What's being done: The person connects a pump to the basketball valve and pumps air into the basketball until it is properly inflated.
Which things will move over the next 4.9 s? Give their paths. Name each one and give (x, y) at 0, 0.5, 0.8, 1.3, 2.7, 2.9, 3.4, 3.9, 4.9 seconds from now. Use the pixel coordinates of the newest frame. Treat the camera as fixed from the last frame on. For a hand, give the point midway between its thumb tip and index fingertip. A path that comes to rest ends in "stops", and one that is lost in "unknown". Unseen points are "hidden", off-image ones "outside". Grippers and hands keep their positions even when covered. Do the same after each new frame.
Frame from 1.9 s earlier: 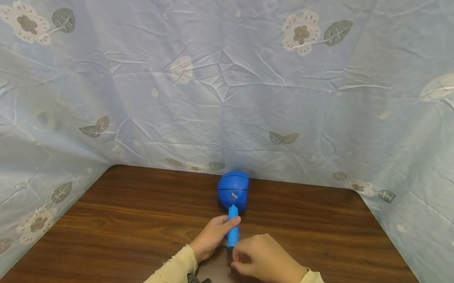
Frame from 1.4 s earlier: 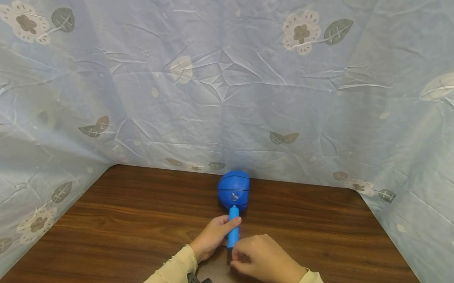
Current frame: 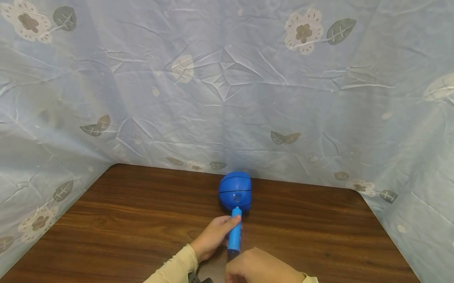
right hand: outside (237, 268) (234, 258) (230, 279) outside outside (233, 266) (233, 274) (233, 261)

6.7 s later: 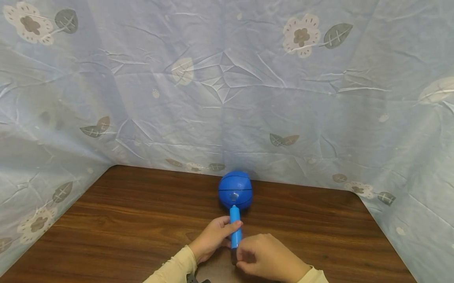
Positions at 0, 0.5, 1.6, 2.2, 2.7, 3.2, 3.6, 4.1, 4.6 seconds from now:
right hand: (238, 262) (234, 281) (236, 261) outside (235, 259) (233, 270) outside (236, 263) (236, 268)

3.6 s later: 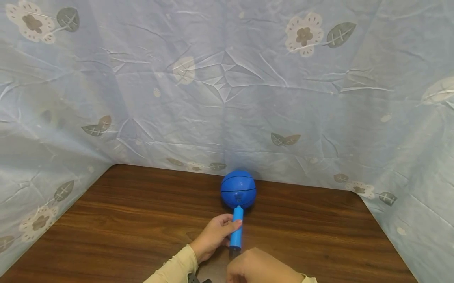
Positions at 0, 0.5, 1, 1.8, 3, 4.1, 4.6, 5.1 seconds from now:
right hand: outside (238, 262) (237, 268) (236, 266) (234, 279) outside (236, 267) (236, 267)

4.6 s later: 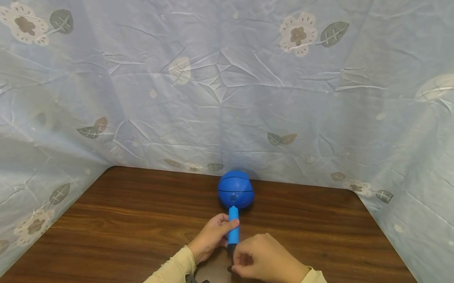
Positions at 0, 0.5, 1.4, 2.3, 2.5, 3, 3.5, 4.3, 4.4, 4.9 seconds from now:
right hand: (234, 267) (234, 267) (233, 263) outside (232, 278) (234, 258) (235, 275) (237, 260) (237, 259) (235, 277)

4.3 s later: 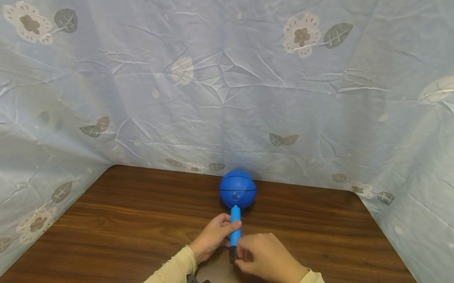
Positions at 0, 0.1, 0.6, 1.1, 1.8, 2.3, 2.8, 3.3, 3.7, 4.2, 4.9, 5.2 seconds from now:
right hand: (238, 261) (238, 259) (236, 277) (236, 277) (238, 263) (235, 282) (238, 259) (237, 267) outside (238, 265) (234, 273) outside

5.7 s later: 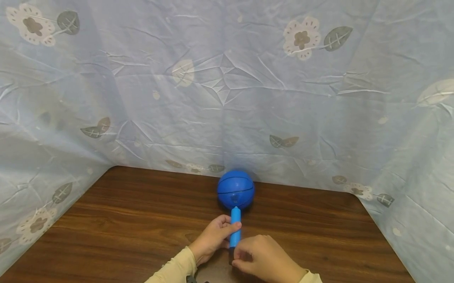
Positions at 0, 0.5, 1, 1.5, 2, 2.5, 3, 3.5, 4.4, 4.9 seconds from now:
right hand: (234, 262) (231, 279) (230, 281) (234, 262) outside (230, 272) (235, 261) (236, 265) (235, 275) (235, 265)

